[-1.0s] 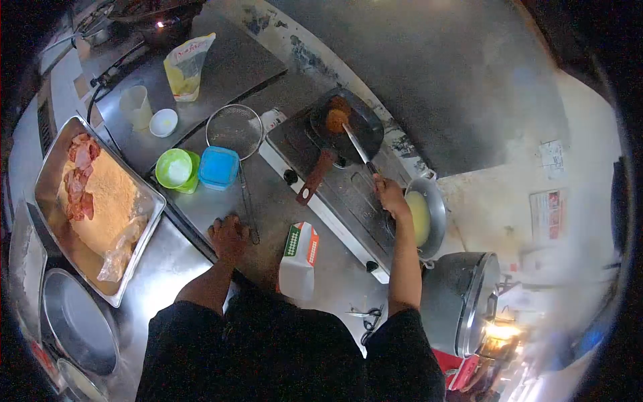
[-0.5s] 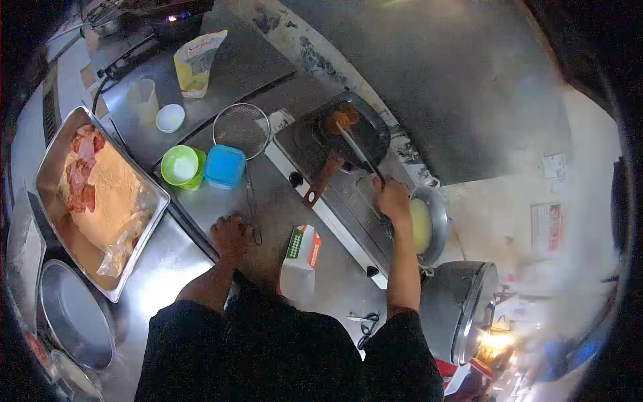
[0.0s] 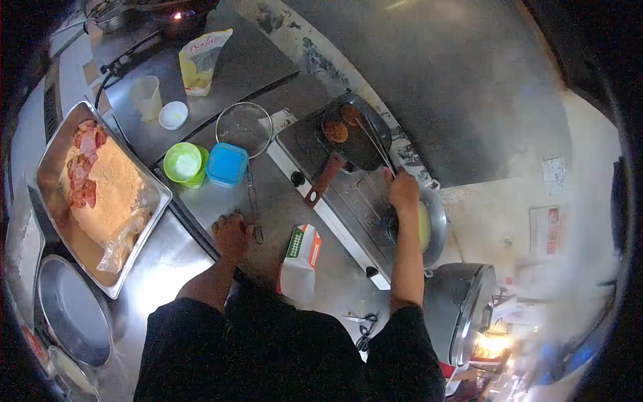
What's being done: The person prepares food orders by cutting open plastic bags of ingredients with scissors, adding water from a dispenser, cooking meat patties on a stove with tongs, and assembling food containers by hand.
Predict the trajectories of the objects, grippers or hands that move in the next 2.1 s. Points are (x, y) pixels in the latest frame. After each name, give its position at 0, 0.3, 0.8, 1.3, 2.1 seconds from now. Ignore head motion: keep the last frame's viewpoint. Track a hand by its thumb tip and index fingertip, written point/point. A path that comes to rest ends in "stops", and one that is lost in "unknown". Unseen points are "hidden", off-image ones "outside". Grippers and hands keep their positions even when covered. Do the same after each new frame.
right hand: (386, 169)/(398, 176) (378, 163)/(392, 171) (385, 164)/(398, 167) (385, 161)/(386, 172) (379, 174)/(387, 188)

